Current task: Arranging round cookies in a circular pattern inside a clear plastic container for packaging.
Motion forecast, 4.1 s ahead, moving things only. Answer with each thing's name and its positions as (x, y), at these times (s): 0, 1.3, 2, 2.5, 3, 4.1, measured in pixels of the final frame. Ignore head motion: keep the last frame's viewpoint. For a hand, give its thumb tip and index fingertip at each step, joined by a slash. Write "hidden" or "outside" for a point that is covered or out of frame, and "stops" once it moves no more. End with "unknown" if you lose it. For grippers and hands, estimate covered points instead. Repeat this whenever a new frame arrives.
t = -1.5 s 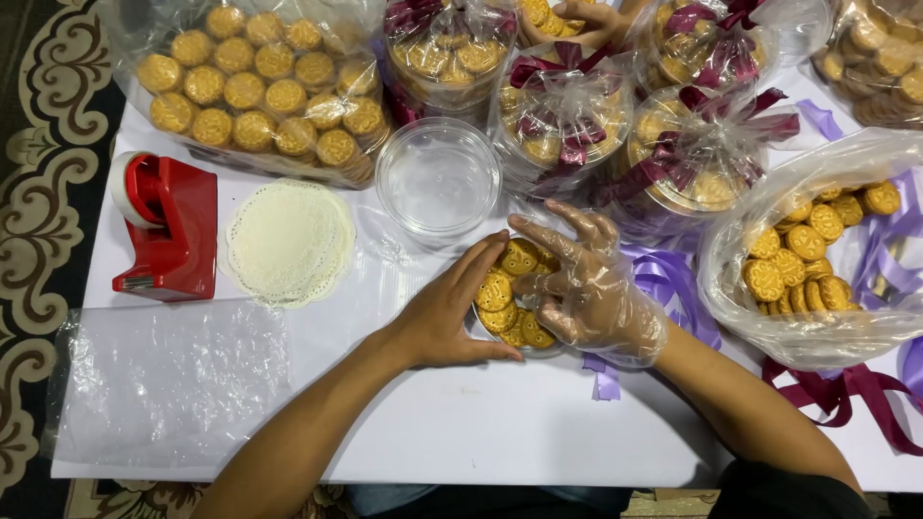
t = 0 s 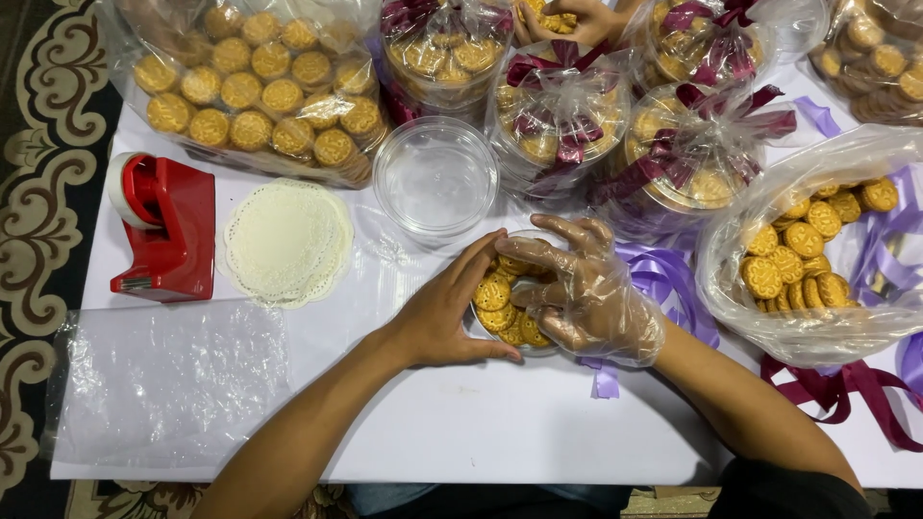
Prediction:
right hand: (535, 302)/(515, 305) (525, 312)/(495, 290) (525, 301)/(497, 275) (533, 289)/(511, 254) (535, 301)/(497, 263) (638, 276)/(671, 168)

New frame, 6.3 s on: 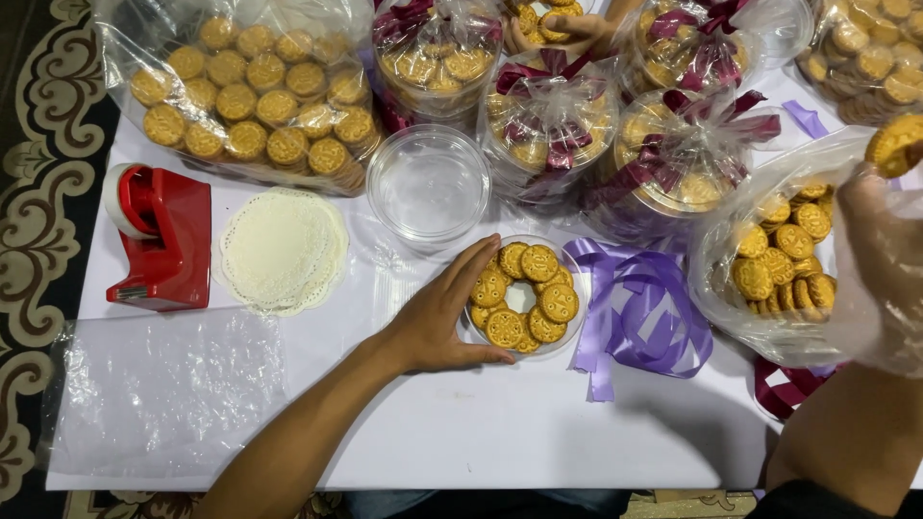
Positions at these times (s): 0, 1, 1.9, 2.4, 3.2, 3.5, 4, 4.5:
small stack of round golden cookies: (897, 144) (504, 278) (496, 278) stops
right hand: (834, 209)/(863, 181) (523, 302)/(520, 279) (514, 297)/(506, 279) (509, 289)/(500, 270) (510, 282)/(513, 261) (518, 280)/(520, 259) (530, 277)/(534, 251) (530, 281)/(533, 254)

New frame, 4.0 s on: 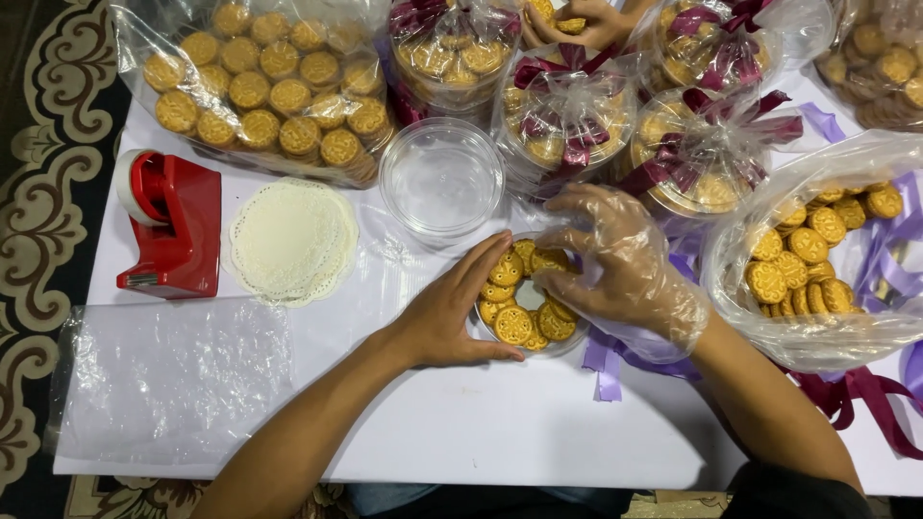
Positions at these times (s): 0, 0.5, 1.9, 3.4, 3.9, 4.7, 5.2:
right hand: (542, 276)/(547, 249) (542, 280)/(545, 252) (524, 296)/(508, 268) (743, 200)/(728, 211) (820, 219)/(852, 192) (811, 180)/(827, 195) (816, 193)/(841, 173)

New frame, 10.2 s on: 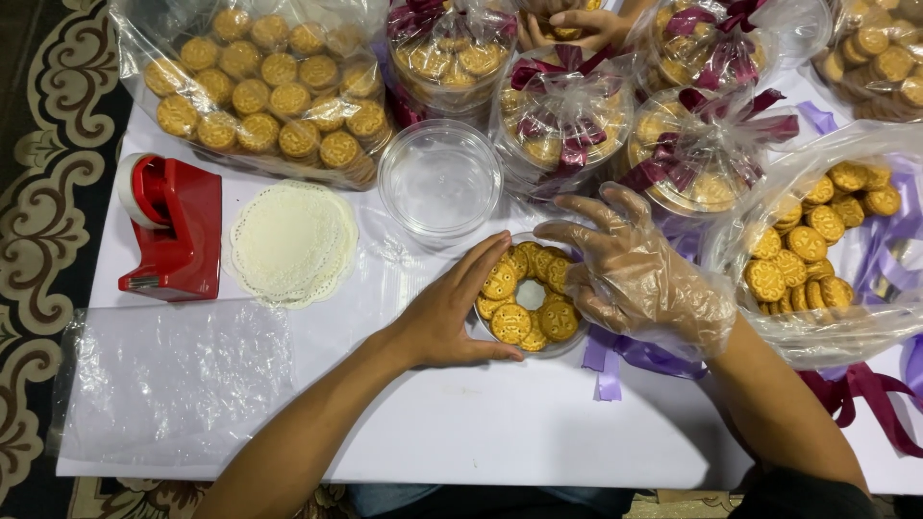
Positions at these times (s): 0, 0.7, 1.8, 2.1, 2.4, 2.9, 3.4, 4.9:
right hand: (561, 298)/(561, 292) (564, 290)/(543, 280) (547, 343)/(517, 287) (536, 321)/(530, 289) (544, 323)/(529, 316) (526, 321)/(512, 305) (528, 310)/(519, 299) (532, 328)/(524, 284)

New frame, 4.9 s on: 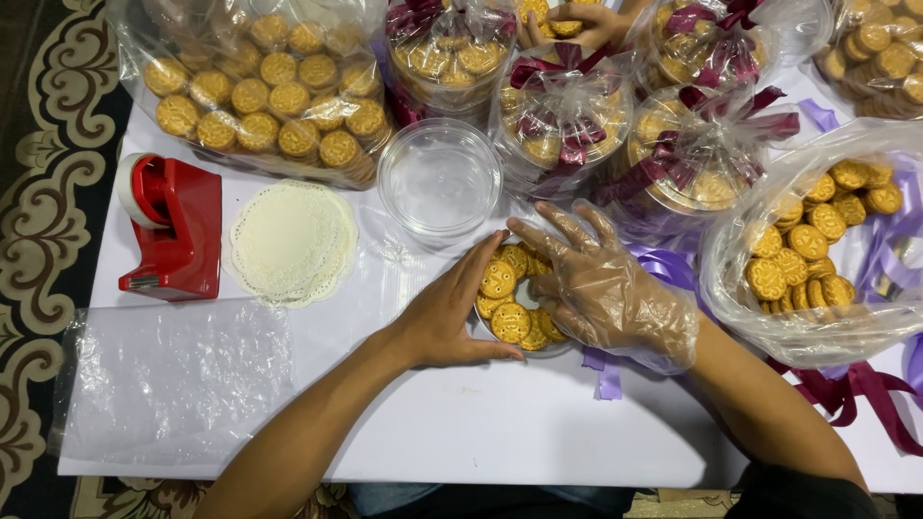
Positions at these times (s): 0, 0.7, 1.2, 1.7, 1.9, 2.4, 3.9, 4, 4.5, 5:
right hand: (531, 326)/(523, 282) (534, 339)/(520, 283) (526, 350)/(507, 287) (533, 362)/(509, 290) (534, 361)/(509, 286) (532, 372)/(504, 288) (565, 289)/(537, 266) (571, 286)/(542, 267) (569, 290)/(534, 262) (569, 296)/(533, 272)

